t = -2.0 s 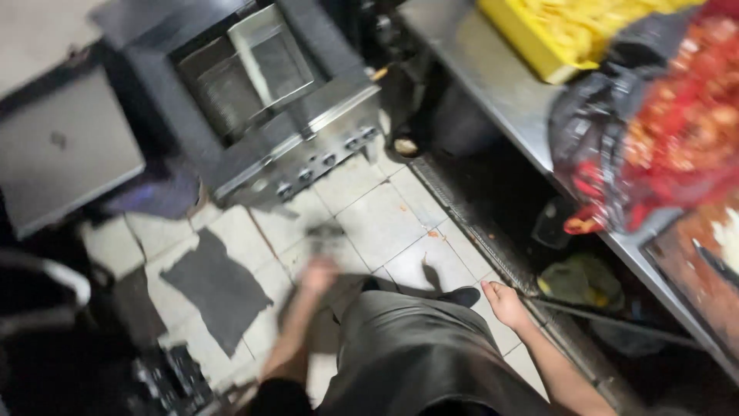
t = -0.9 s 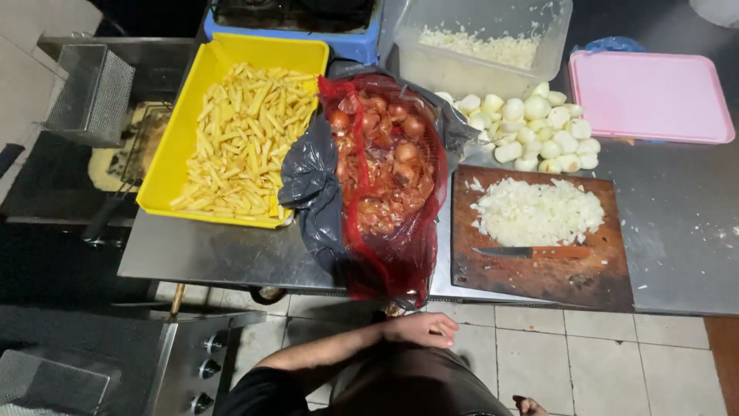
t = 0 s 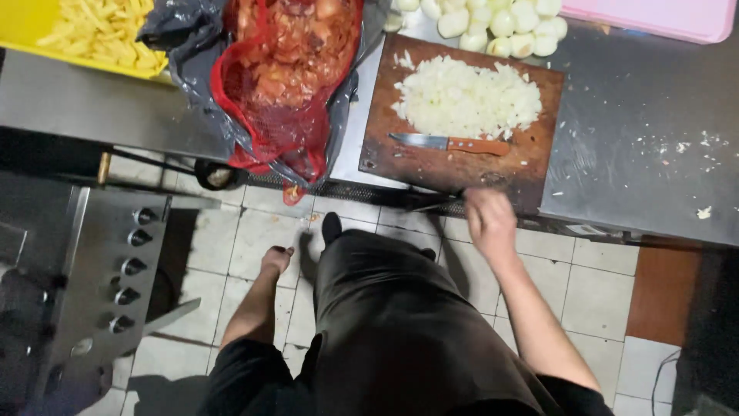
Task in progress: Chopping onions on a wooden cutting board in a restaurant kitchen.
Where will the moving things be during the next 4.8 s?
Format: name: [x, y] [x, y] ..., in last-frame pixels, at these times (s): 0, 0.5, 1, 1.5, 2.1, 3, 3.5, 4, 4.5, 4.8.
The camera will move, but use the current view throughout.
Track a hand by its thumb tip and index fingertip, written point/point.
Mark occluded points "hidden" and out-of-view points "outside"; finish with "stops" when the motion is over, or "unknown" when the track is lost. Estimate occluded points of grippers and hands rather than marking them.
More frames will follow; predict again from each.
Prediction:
kitchen knife with wooden handle: [448, 143] [469, 150] [474, 103] [450, 124] [465, 152] [445, 159] [439, 158] [436, 160] [456, 155] [451, 158]
peeled onion half: hidden hidden hidden [384, 129] [418, 138] [420, 143] [418, 141] [418, 133] [431, 139] [428, 138]
left hand: [301, 244]/[293, 247] [414, 47]/[421, 37] outside [383, 117]/[379, 102] [412, 136]/[413, 128] [405, 142]/[415, 138] [404, 143]/[414, 138] [402, 140]/[408, 137] [436, 151]/[432, 117] [430, 148]/[426, 131]
right hand: [467, 205]/[466, 198] [487, 166]/[497, 151] [480, 128]/[481, 126] [459, 142]/[462, 135] [475, 172]/[480, 152] [449, 180]/[451, 159] [446, 182]/[446, 160] [449, 180]/[446, 160] [465, 176]/[464, 152] [457, 176]/[453, 155]

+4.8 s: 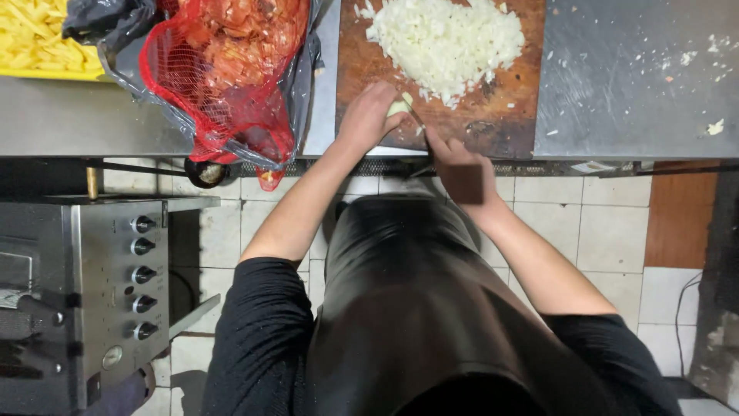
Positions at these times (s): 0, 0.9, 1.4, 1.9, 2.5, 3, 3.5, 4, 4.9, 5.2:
kitchen knife with wooden handle: [424, 128] [420, 130] [413, 119] [405, 125] [426, 140] [465, 89] [465, 106] [442, 146] [417, 141] [412, 140]
peeled onion half: [398, 107] [391, 116] [390, 107] [383, 108] hidden hidden hidden hidden hidden hidden
left hand: [402, 119]/[394, 100] [395, 121]/[385, 105] [391, 121]/[381, 112] [389, 123]/[382, 116] [378, 13]/[379, 3] outside unknown
right hand: [433, 147]/[426, 124] [438, 153]/[428, 127] [428, 137]/[420, 116] [422, 146]/[410, 121] [445, 140]/[448, 138] [471, 103]/[482, 97] [475, 117]/[478, 106] [451, 164]/[452, 136] [426, 162]/[421, 136] [426, 165]/[418, 138]

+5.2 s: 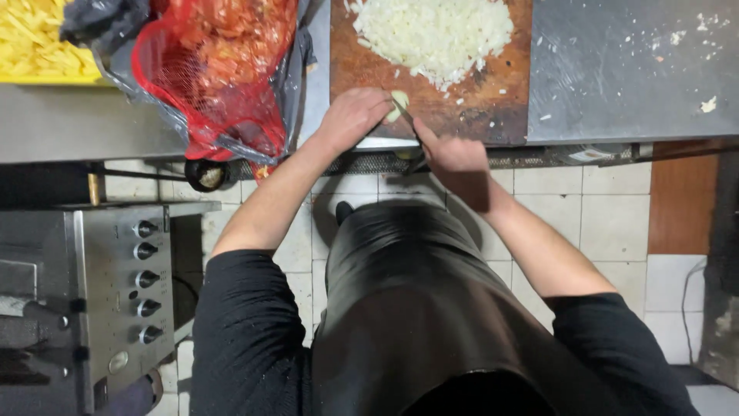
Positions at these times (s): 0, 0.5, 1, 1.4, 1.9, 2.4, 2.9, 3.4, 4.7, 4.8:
kitchen knife with wooden handle: [413, 125] [414, 123] [406, 122] [402, 123] [440, 111] [423, 104] [422, 106] [426, 117] [417, 110] [421, 118]
peeled onion half: [395, 106] [396, 104] [394, 98] [393, 97] [406, 89] [403, 97] [404, 95] [404, 98] stops
left hand: [384, 119]/[392, 108] [380, 117]/[386, 109] [379, 116]/[385, 107] [376, 117]/[382, 109] [414, 112]/[405, 75] [408, 109]/[404, 87] [409, 109]/[403, 88] [407, 111]/[403, 94] stops
right hand: [428, 150]/[419, 123] [424, 145]/[416, 118] [421, 148]/[413, 121] [420, 155]/[413, 124] [446, 137]/[449, 104] [432, 130]/[428, 99] [429, 131]/[424, 101] [437, 138]/[430, 111] [428, 134]/[420, 106] [432, 143]/[423, 116]

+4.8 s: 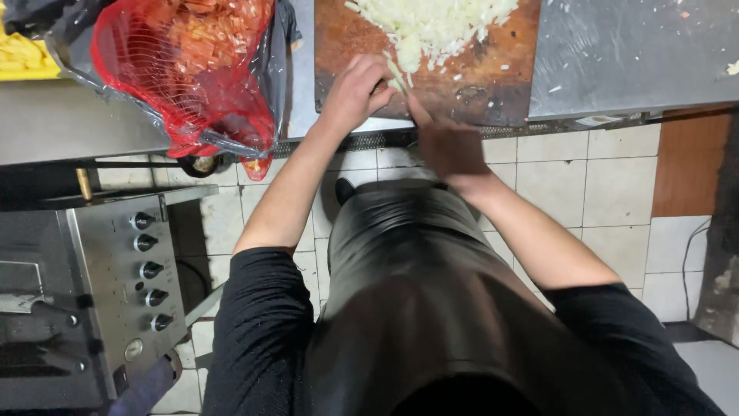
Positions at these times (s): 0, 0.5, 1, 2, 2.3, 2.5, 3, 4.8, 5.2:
kitchen knife with wooden handle: [410, 98] [406, 92] [401, 87] [409, 101] [413, 94] [407, 87] [422, 68] [383, 29] [408, 57]
left hand: [392, 93]/[387, 78] [392, 94]/[386, 81] [392, 95]/[386, 83] [389, 93]/[384, 80] [395, 89]/[385, 79] [389, 81]/[381, 78] [358, 44]/[364, 32] unknown
right hand: [423, 125]/[412, 96] [415, 123]/[408, 88] [413, 117]/[405, 81] [426, 125]/[416, 91] [431, 114]/[414, 79] [423, 119]/[410, 85] [427, 81]/[433, 75] [394, 37]/[412, 27] [429, 72]/[426, 64]

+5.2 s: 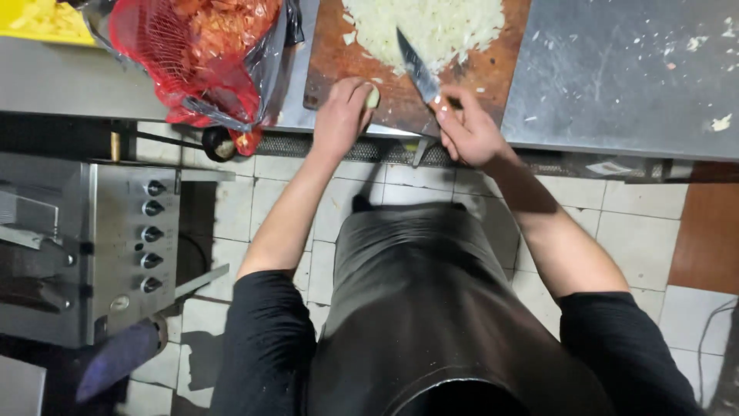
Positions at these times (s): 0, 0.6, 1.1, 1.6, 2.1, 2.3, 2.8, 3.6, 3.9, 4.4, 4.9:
kitchen knife with wooden handle: [430, 91] [406, 111] [394, 111] [390, 114] [386, 111] [387, 107] [387, 112] [406, 100] [396, 94] [404, 101] [406, 121]
peeled onion half: [369, 97] [389, 104] [381, 100] [380, 102] [379, 94] [379, 87] [379, 91] [389, 96] [385, 95] [386, 94] [383, 100]
left hand: [369, 109]/[369, 85] [377, 115]/[383, 99] [371, 114]/[373, 102] [365, 111]/[373, 102] [363, 109]/[371, 99] [364, 108]/[371, 97] [363, 107]/[367, 99] [392, 112]/[386, 80] [392, 110]/[387, 87] [391, 104]/[383, 88] [390, 108]/[382, 90]
right hand: [447, 108]/[446, 100] [416, 138]/[411, 103] [405, 142]/[397, 113] [403, 141]/[395, 110] [402, 137]/[392, 110] [402, 136]/[392, 105] [407, 143]/[395, 110] [414, 128]/[412, 92] [413, 134]/[406, 97] [411, 133]/[407, 96] [419, 143]/[409, 108]

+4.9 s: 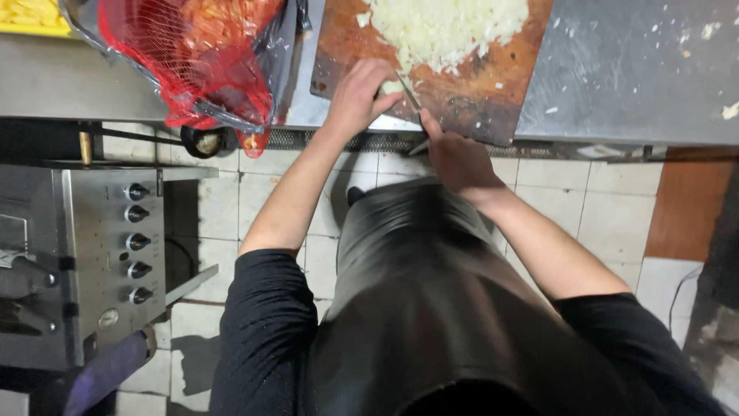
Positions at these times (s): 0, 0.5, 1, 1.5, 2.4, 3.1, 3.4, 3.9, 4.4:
kitchen knife with wooden handle: [418, 109] [416, 97] [414, 85] [410, 104] [400, 98] [396, 94] [418, 118] [453, 129] [498, 85]
left hand: [398, 95]/[391, 76] [398, 99]/[390, 78] [398, 101]/[389, 81] [396, 101]/[387, 84] [394, 100]/[385, 87] [390, 96]/[382, 88] [388, 92]/[383, 86] outside outside
right hand: [431, 131]/[421, 95] [429, 126]/[422, 96] [426, 126]/[417, 90] [421, 120]/[414, 87] [416, 122]/[404, 90] [408, 128]/[403, 90] [432, 147]/[426, 108] [464, 139]/[467, 127] [466, 125]/[469, 112]

